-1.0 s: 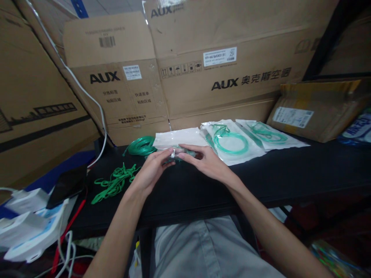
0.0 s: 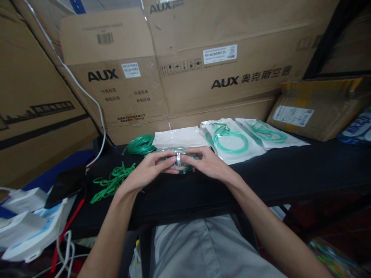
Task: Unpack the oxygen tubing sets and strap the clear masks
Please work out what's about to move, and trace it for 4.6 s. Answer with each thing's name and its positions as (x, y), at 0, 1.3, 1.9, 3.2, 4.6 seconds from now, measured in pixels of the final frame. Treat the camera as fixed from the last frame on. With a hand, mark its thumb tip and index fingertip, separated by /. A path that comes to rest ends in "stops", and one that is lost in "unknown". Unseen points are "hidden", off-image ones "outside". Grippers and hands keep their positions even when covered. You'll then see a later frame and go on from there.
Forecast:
clear oxygen mask: (183, 161) (187, 160) (189, 166) (182, 168) (180, 152)
metal nose clip: (179, 159) (183, 151) (180, 161) (139, 188) hidden
left hand: (180, 160)/(186, 156) (184, 156)/(184, 159) (184, 168)/(186, 156) (150, 187)/(148, 184) (174, 152)/(176, 149)
right hand: (180, 158)/(176, 162) (185, 153)/(177, 155) (181, 156)/(182, 169) (178, 169)/(178, 168) (187, 152)/(181, 148)

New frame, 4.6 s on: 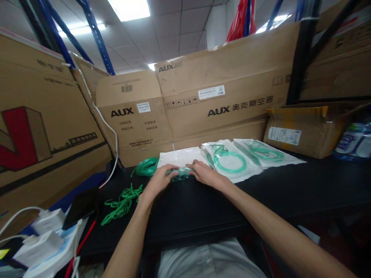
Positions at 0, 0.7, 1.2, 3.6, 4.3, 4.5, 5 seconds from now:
white and clear pouch: (230, 161) (230, 161) (229, 162) hidden (187, 156) (184, 159) (180, 160)
coiled green oxygen tubing: (230, 161) (230, 161) (229, 162) (248, 131) (239, 124) (235, 125) (214, 131)
clear oxygen mask: hidden hidden hidden (244, 174) (232, 187) (229, 194) (215, 182)
green elastic strap: hidden hidden hidden hidden (215, 191) (211, 202) (205, 195)
left hand: (178, 172)/(180, 169) (179, 172)/(181, 168) (177, 163)/(180, 163) unknown
right hand: (190, 172)/(185, 168) (189, 167)/(188, 160) (238, 151)/(239, 151) (260, 134)/(258, 139) (257, 127)/(252, 130) (254, 127)/(248, 132) (232, 131)/(226, 136)

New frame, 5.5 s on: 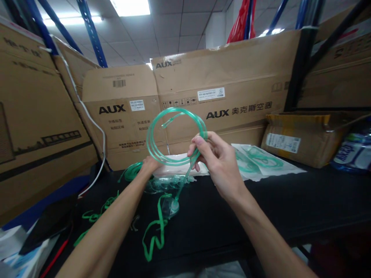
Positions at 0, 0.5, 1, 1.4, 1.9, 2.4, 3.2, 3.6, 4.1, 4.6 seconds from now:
coiled green oxygen tubing: (177, 137) (215, 198) (218, 208) (217, 204) (218, 203) (218, 205) (215, 204) (218, 217) (228, 218) (207, 174)
clear oxygen mask: (169, 206) (176, 210) (180, 211) (178, 217) (182, 218) (182, 223) (178, 209) (177, 212) (176, 215) (175, 218)
green elastic strap: (154, 234) (160, 235) (181, 224) (177, 235) (178, 235) (188, 243) (182, 222) (177, 217) (171, 212) (171, 212)
metal nose clip: hidden (170, 208) (175, 210) hidden hidden hidden hidden hidden hidden (166, 223)
left hand: (168, 156)/(160, 158) (177, 160)/(176, 159) (194, 226)/(190, 200) (186, 210)/(180, 218) (194, 210)/(193, 223) (194, 214)/(190, 228) (186, 206)/(188, 204) (202, 200)/(200, 192) (213, 202)/(210, 196) (192, 167)/(190, 163)
right hand: (196, 137)/(193, 146) (229, 188)/(229, 198) (212, 215)/(208, 213) (199, 223)/(200, 225) (198, 219)/(199, 221) (199, 221)/(201, 229) (206, 228)/(203, 221) (234, 244)/(223, 240) (253, 249)/(240, 241) (223, 190)/(217, 194)

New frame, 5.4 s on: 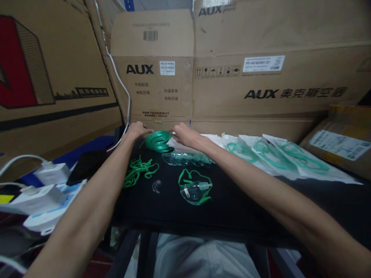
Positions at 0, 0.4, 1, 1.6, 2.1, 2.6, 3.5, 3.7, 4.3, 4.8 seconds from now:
clear oxygen mask: (195, 190) (192, 190) (205, 155) (216, 162) (231, 160) (219, 167) (223, 175) (234, 164) (225, 169) (208, 165)
green elastic strap: (193, 185) (187, 182) (206, 170) (196, 177) (201, 179) (202, 185) (200, 186) (200, 182) (143, 168) hidden
metal nose clip: (187, 193) (186, 193) hidden hidden hidden hidden hidden hidden (220, 161) (201, 160)
left hand: (155, 129)/(148, 131) (196, 115)/(191, 120) (208, 158)/(202, 158) (202, 166)/(198, 168) (199, 165)/(195, 167) (212, 168)/(209, 171) (214, 174)/(210, 180) (209, 171)/(204, 178) (138, 158)/(132, 160) (208, 156)/(205, 167)
right hand: (174, 135)/(168, 136) (194, 190)/(189, 175) (210, 157)/(209, 155) (219, 162)/(219, 157) (227, 160)/(226, 156) (224, 171)/(212, 159) (230, 181)/(214, 164) (240, 165)/(228, 153) (226, 170)/(217, 158) (207, 174)/(201, 154)

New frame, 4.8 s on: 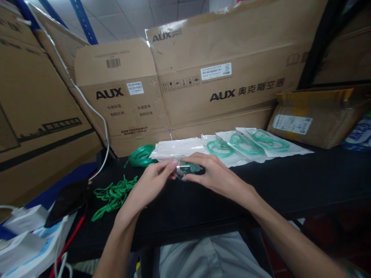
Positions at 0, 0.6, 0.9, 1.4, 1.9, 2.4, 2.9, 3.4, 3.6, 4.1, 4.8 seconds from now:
clear oxygen mask: (187, 170) (189, 169) (189, 172) (191, 167) (191, 168) (191, 170) (191, 168) (193, 167) (193, 167) (199, 166) (194, 157)
metal nose clip: (178, 167) (181, 168) (183, 170) (183, 160) (184, 160) (186, 165) (182, 168) (179, 166) (169, 166) (146, 200) hidden
left hand: (180, 163)/(184, 172) (183, 166)/(186, 165) (184, 168)/(186, 168) (185, 166)/(185, 168) (186, 165)/(185, 168) (189, 174)/(187, 161) (182, 175)/(183, 163) (180, 172)/(182, 161) (168, 172)/(168, 164) (148, 207)/(152, 189) (185, 164)/(186, 159)
right hand: (183, 179)/(175, 162) (185, 166)/(179, 160) (185, 166)/(181, 163) (187, 161)/(183, 159) (188, 162)/(180, 159) (189, 161)/(181, 164) (188, 177)/(184, 166) (189, 170)/(185, 166) (189, 172)/(187, 166) (193, 169)/(191, 161) (198, 162)/(197, 153)

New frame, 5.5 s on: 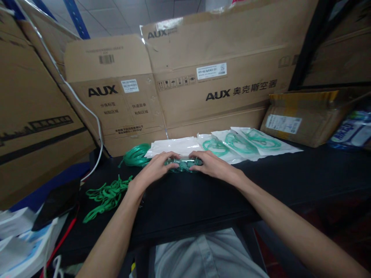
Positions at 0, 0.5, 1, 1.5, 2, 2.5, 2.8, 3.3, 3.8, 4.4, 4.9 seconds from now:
packaged oxygen tubing set: (265, 142) (265, 142) (265, 142) (265, 142) (265, 142) (265, 142) (267, 140) (257, 133) (178, 131) (174, 130) (185, 135)
left hand: (180, 165)/(181, 160) (180, 164)/(181, 159) (179, 164)/(180, 160) (179, 164)/(181, 159) (180, 165)/(182, 158) (181, 163)/(182, 156) (178, 156)/(179, 152) (177, 155)/(180, 154) (188, 133)/(199, 135) (169, 131)/(171, 130) (166, 132)/(173, 134)
right hand: (191, 168)/(189, 161) (191, 169)/(189, 162) (192, 170)/(190, 161) (190, 168)/(187, 161) (192, 162)/(190, 159) (192, 155)/(191, 150) (229, 133)/(230, 133) (260, 124)/(257, 128) (202, 134)/(199, 138) (210, 139)/(210, 143) (204, 143)/(208, 145)

